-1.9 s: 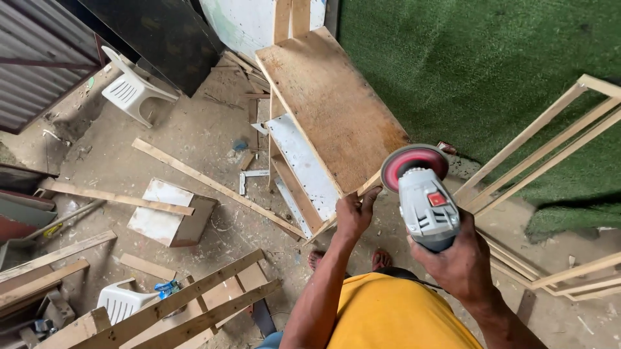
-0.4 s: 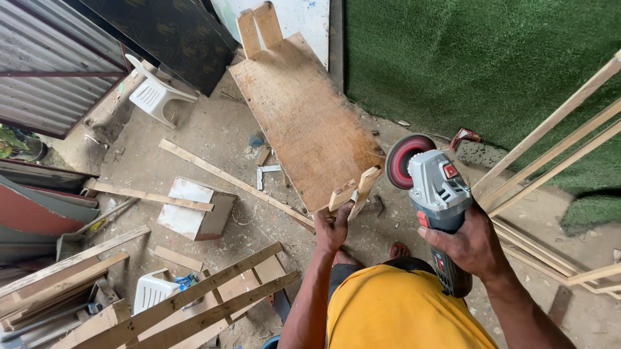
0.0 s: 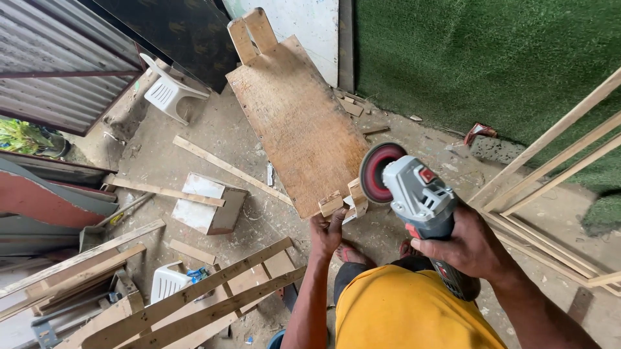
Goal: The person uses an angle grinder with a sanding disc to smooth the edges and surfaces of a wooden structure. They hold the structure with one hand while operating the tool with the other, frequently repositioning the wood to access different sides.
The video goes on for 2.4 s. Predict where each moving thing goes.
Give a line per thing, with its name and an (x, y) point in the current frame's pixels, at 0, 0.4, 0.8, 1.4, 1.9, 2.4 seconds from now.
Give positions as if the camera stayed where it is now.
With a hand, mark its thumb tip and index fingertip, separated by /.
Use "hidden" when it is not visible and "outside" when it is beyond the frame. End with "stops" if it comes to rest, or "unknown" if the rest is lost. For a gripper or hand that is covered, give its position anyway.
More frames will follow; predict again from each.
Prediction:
angle grinder with red sanding disc: (425, 208) (438, 209) (443, 212) (445, 205) (441, 203) (526, 218)
left hand: (343, 213)/(345, 213) (343, 211)/(328, 233) (346, 208)/(334, 229) (348, 207)/(328, 229) (345, 210)/(328, 232) (269, 211)/(276, 191)
right hand: (414, 244)/(415, 220) (431, 245)/(417, 217) (438, 245)/(423, 213) (442, 232)/(442, 228) (439, 228)/(432, 221) (514, 243)/(504, 238)

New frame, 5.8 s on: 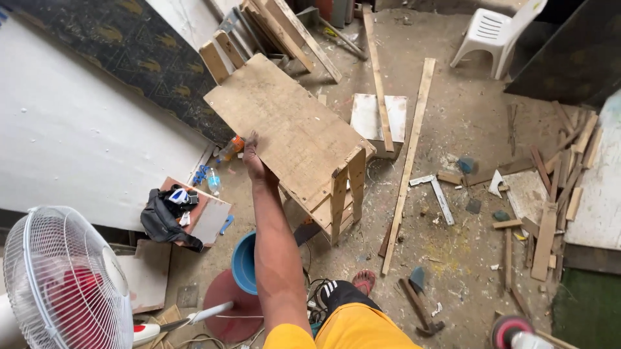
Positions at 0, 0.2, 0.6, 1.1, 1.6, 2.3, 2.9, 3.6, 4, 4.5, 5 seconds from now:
angle grinder with red sanding disc: hidden hidden (431, 235) (389, 226) (405, 208) (410, 207) (412, 197) (417, 189) (419, 185) (416, 177) (415, 174)
wooden rack with pale plywood shelves: (289, 136) (293, 135) (284, 139) (278, 144) (277, 146) (274, 148) (268, 152) (275, 149) (273, 147) stops
left hand: (255, 137)/(254, 130) (260, 134)/(259, 128) (257, 138)/(258, 131) (249, 148)/(252, 142) (245, 151)/(249, 145) (239, 156)/(235, 148) (235, 158)/(229, 150) (243, 151)/(241, 146) (241, 152)/(242, 147) (242, 154)/(239, 149) (236, 156)/(233, 151)

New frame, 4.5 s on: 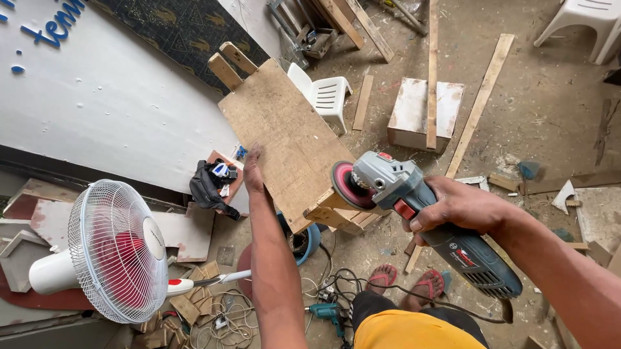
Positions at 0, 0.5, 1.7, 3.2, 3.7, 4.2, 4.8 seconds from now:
angle grinder with red sanding disc: (412, 204) (412, 200) (376, 239) (459, 203) (468, 172) (471, 161) (457, 165)
wooden rack with pale plywood shelves: (289, 143) (288, 142) (291, 147) (307, 139) (331, 129) (321, 126) (316, 132)
left hand: (258, 147)/(260, 141) (256, 147)/(256, 140) (265, 142)/(271, 140) (287, 113)/(293, 117) (322, 86)/(326, 92) (320, 89)/(328, 93) (311, 93)/(322, 98)
right hand: (411, 227)/(399, 208) (404, 226)/(403, 201) (362, 287)/(398, 243) (430, 248)/(499, 217) (439, 218)/(508, 180) (436, 205)/(512, 177) (424, 209)/(489, 179)

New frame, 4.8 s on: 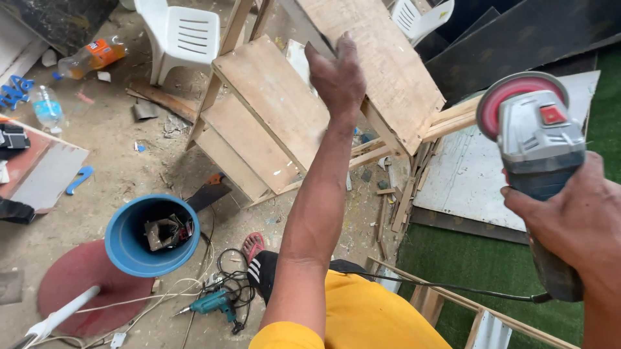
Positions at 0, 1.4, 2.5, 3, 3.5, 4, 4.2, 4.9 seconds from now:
angle grinder with red sanding disc: (541, 150) (499, 183) (455, 213) (492, 266) (531, 321) outside outside outside
wooden rack with pale plywood shelves: (320, 92) (327, 73) (300, 93) (392, 147) (483, 221) (478, 276) (485, 277) (477, 280)
left hand: (341, 34)/(328, 44) (311, 55)/(293, 49) (257, 66)/(243, 55) (356, 106)/(349, 97) (490, 206)/(461, 181) (525, 318)/(500, 284) (532, 322)/(514, 293) (518, 328)/(504, 299)
right hand: (505, 190)/(565, 163) (474, 221)/(500, 187) (445, 236)/(441, 227) unknown

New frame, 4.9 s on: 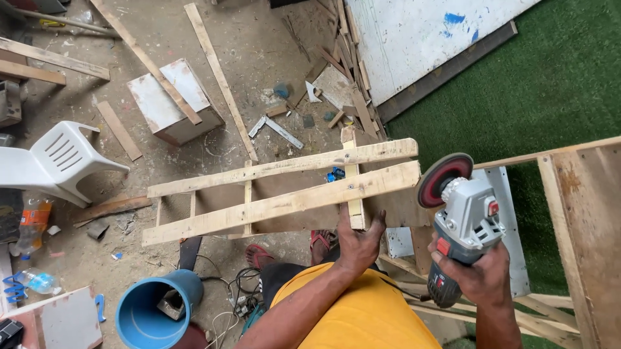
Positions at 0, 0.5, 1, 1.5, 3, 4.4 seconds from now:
angle grinder with red sanding disc: (464, 225) (460, 217) (464, 216) (474, 212) (467, 206) (448, 214)
left hand: (382, 211)/(361, 189) (381, 214)/(363, 196) (380, 206)/(360, 186) (378, 209)/(359, 189) (365, 209)/(358, 203) (355, 208)/(346, 204)
right hand: (437, 256)/(441, 235) (436, 252)/(446, 225) (435, 255)/(448, 232) (439, 247)/(452, 235) (435, 236)/(476, 209) (422, 237)/(458, 210)

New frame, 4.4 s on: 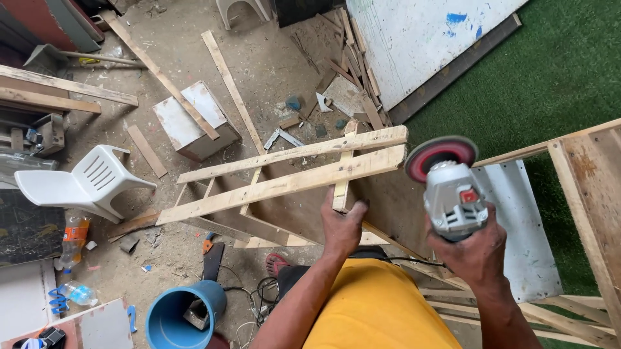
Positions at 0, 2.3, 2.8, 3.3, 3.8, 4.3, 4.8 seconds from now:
angle grinder with red sanding disc: (454, 202) (425, 195) (372, 202) (359, 234) (389, 224) (372, 218) (364, 202)
wooden rack with pale plywood shelves: (310, 189) (146, 137) (181, 120) (167, 90) (215, 102) (260, 114) (264, 112)
left hand: (362, 202)/(353, 199) (185, 96)/(208, 92) (173, 118)/(193, 122) (138, 96)/(152, 111) (241, 159)/(234, 178) (304, 178)/(280, 196) (311, 180)/(285, 197)
right hand: (430, 227)/(465, 197) (432, 204)/(435, 186) (352, 232)/(356, 217) (330, 263)/(341, 240) (360, 248)/(362, 240) (347, 249)/(383, 227) (345, 238)/(382, 212)

